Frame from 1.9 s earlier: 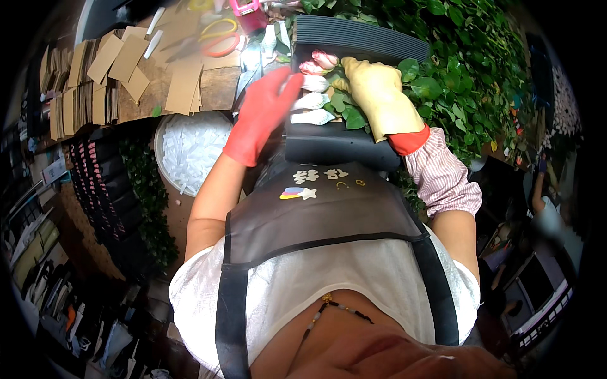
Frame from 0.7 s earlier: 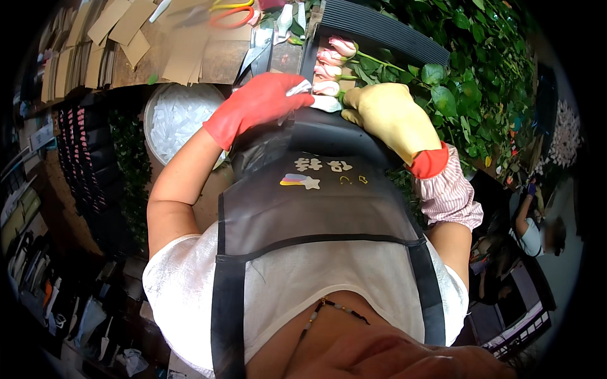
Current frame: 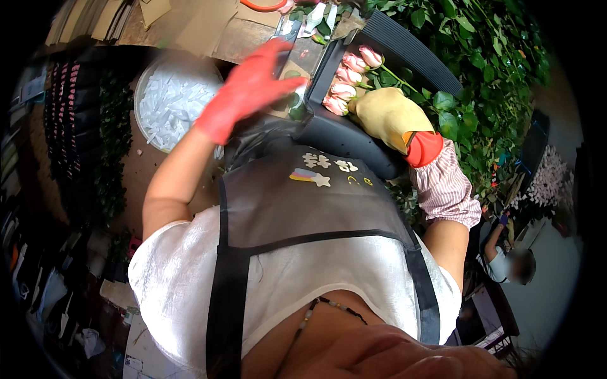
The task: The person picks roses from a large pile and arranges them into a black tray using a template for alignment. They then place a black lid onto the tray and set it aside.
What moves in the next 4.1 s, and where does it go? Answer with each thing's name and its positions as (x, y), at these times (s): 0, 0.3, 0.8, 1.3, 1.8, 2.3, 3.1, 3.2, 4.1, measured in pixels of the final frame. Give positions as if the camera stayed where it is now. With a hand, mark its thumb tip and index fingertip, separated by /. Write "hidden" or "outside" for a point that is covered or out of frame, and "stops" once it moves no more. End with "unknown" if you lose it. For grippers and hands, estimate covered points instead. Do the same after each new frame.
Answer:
black corrugated wrapper: (379, 90) (379, 90) (379, 90) (379, 90) (379, 90) (379, 90) (353, 124) (358, 122) (378, 97)
pink rose: (371, 57) (371, 57) (371, 57) (371, 57) (365, 58) (362, 55) (348, 49) (355, 50) hidden
left hand: (303, 81)/(289, 47) (339, 109)/(326, 39) (347, 104)/(342, 58) (352, 91)/(336, 49) (350, 83)/(339, 57) (351, 72)/(331, 44) (344, 61)/(343, 37) (349, 62)/(348, 37) (362, 105)/(394, 78)
right hand: (358, 115)/(362, 112) (364, 109)/(369, 101) (362, 107)/(363, 103) (359, 99)/(362, 88) (373, 89)/(370, 83) (377, 78)/(370, 69) (410, 152)/(402, 157) (389, 176)/(388, 183) (368, 101)/(380, 86)

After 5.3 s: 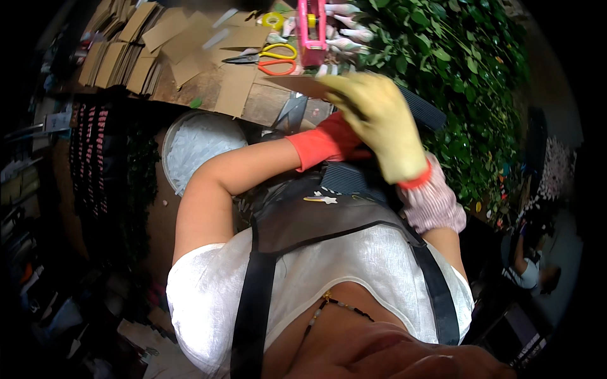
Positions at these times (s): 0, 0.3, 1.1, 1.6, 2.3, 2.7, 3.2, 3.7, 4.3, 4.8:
black corrugated wrapper: (365, 161) (384, 167) (424, 150) (437, 156) stops
brown cardboard piece: (302, 86) (373, 138) (368, 134) (369, 134) (378, 128) stops
pink rose: hidden hidden hidden hidden (344, 123) (346, 148) (342, 154) (349, 157) stops
pink rose: hidden hidden hidden hidden hidden hidden (389, 89) (349, 145) (351, 144) (354, 144)
pink rose: hidden hidden hidden hidden hidden hidden hidden hidden (365, 8) (360, 127)
left hand: (369, 143)/(383, 124) (369, 153)/(380, 131) (345, 154)/(357, 140) (339, 150)/(351, 138) (348, 155)/(356, 98) (340, 158)/(352, 143) (334, 160)/(352, 136) (337, 166)/(357, 140) (349, 148)/(358, 139) (350, 148)/(360, 98)
right hand: (336, 96)/(332, 81) (385, 143)/(384, 145) (442, 82)/(433, 73) (461, 40)/(456, 30) (452, 192)/(451, 181) (463, 133)/(469, 117) (484, 134)/(485, 125) (426, 175)/(428, 169) (476, 64)/(473, 57) (464, 177)/(465, 171)

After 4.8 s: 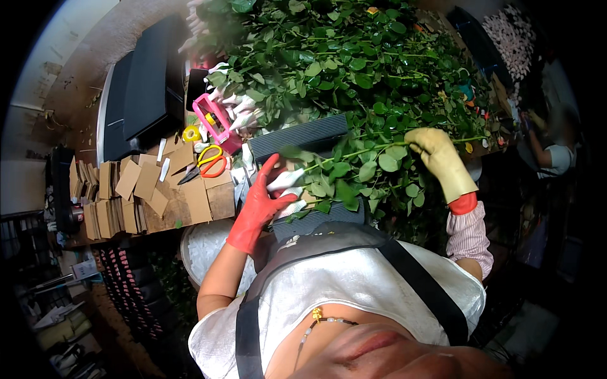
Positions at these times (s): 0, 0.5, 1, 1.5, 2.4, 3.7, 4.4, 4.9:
pink rose: (286, 179) (300, 180) (295, 179) (284, 181) (284, 181) (284, 181) (284, 181) (290, 179)
pink rose: hidden hidden (235, 30) (279, 167) (278, 169) hidden (275, 166) (275, 166)
pink rose: hidden hidden hidden hidden (222, 95) (281, 164) (290, 155) (288, 159)
left hand: (296, 198)/(276, 155) (299, 195)/(299, 172) (294, 184)/(292, 171) (291, 186)/(275, 155) (288, 186)/(275, 159) (270, 169)/(268, 174) (233, 175)/(241, 180) (282, 182)/(280, 184)
right hand: (412, 143)/(407, 138) (331, 51)/(330, 45) (398, 24)/(391, 11) (411, 144)/(408, 138) (422, 85)/(405, 69) (310, 153)/(314, 145) (310, 159)/(318, 146) (315, 169)/(322, 149)

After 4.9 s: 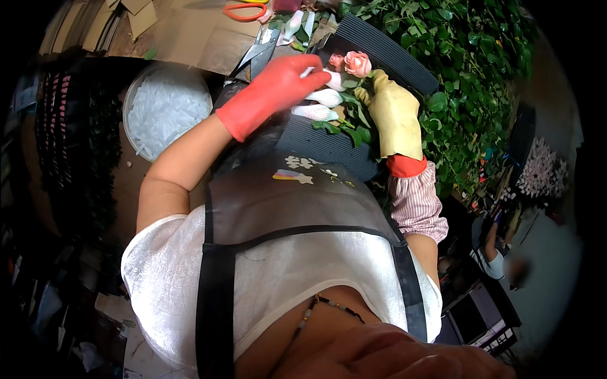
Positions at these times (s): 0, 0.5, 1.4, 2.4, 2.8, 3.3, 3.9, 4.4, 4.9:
left hand: (329, 77)/(316, 77) (258, 44)/(257, 51) (309, 103)/(295, 95) (321, 122)/(315, 53) (332, 107)/(327, 60) (328, 107)/(332, 71) (337, 95)/(335, 70) (339, 93)/(330, 54) (341, 80)/(332, 59)
right hand: (357, 91)/(378, 82) (380, 95)/(390, 76) (335, 120)/(344, 114) (353, 110)/(358, 100) (342, 107)/(348, 100) (347, 95)/(353, 93) (354, 82)/(364, 80) (358, 83)/(365, 78) (360, 89)/(367, 82)

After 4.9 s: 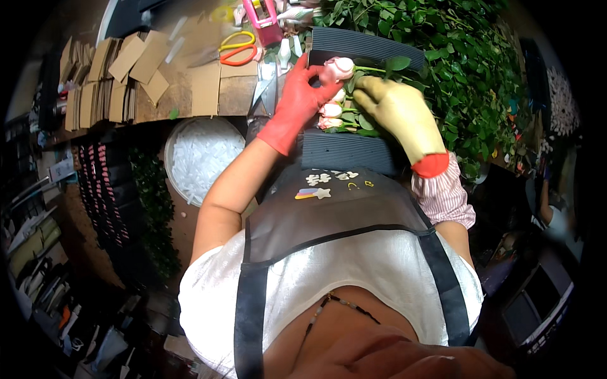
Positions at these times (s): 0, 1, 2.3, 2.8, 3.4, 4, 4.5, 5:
black corrugated wrapper: (358, 104) (358, 104) (358, 104) (361, 131) (365, 97) (358, 91) (344, 93) (344, 94)
brown cardboard piece: (206, 91) (206, 91) (346, 91) (349, 97) (341, 68) hidden hidden hidden
metal stapler: (265, 90) (265, 90) (265, 90) (265, 90) (265, 90) (265, 90) (269, 86) (290, 99)
left hand: (343, 88)/(329, 72) (300, 86)/(283, 66) (340, 122)/(353, 71) (342, 119)/(344, 69) (340, 110)/(356, 91) (344, 116)/(354, 104) (283, 105)/(257, 79) (282, 119)/(294, 84)
right hand: (360, 90)/(365, 81) (369, 77)/(364, 62) (355, 94)/(360, 109) (386, 169)/(388, 157) (362, 87)/(366, 77) (370, 86)/(353, 74) (376, 110)/(355, 82) (383, 109)/(354, 81)

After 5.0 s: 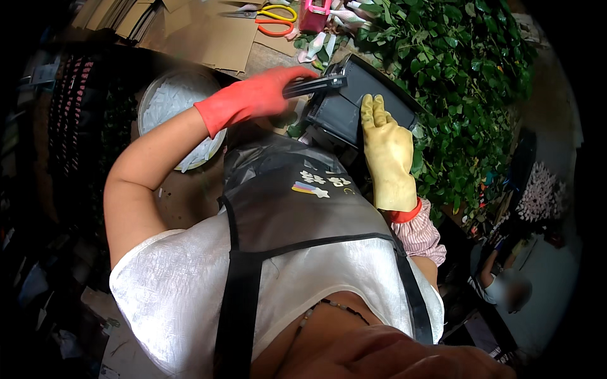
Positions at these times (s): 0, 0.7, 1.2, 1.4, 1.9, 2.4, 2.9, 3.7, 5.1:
black corrugated wrapper: (356, 104) (356, 102) (359, 101) (356, 103) (357, 104) (386, 112) (363, 115) (387, 121) (374, 115)
metal stapler: (315, 86) (282, 98) (288, 108) (290, 75) (314, 62) (420, 140) (437, 164) (439, 179) (305, 51)
left hand: (288, 102)/(314, 76) (264, 94)/(291, 70) (282, 96)/(297, 90) (288, 58)/(308, 48) (302, 53)/(308, 44) (364, 152)/(396, 86) (350, 132)/(381, 109) (373, 154)/(382, 100) (316, 30)/(299, 33)
right hand: (383, 132)/(369, 97) (384, 125)/(373, 95) (385, 126)/(375, 96) (385, 127)/(375, 98) (377, 128)/(375, 99) (368, 149)/(409, 115) (397, 163)/(415, 149) (398, 178)/(421, 156) (417, 161)/(423, 142)

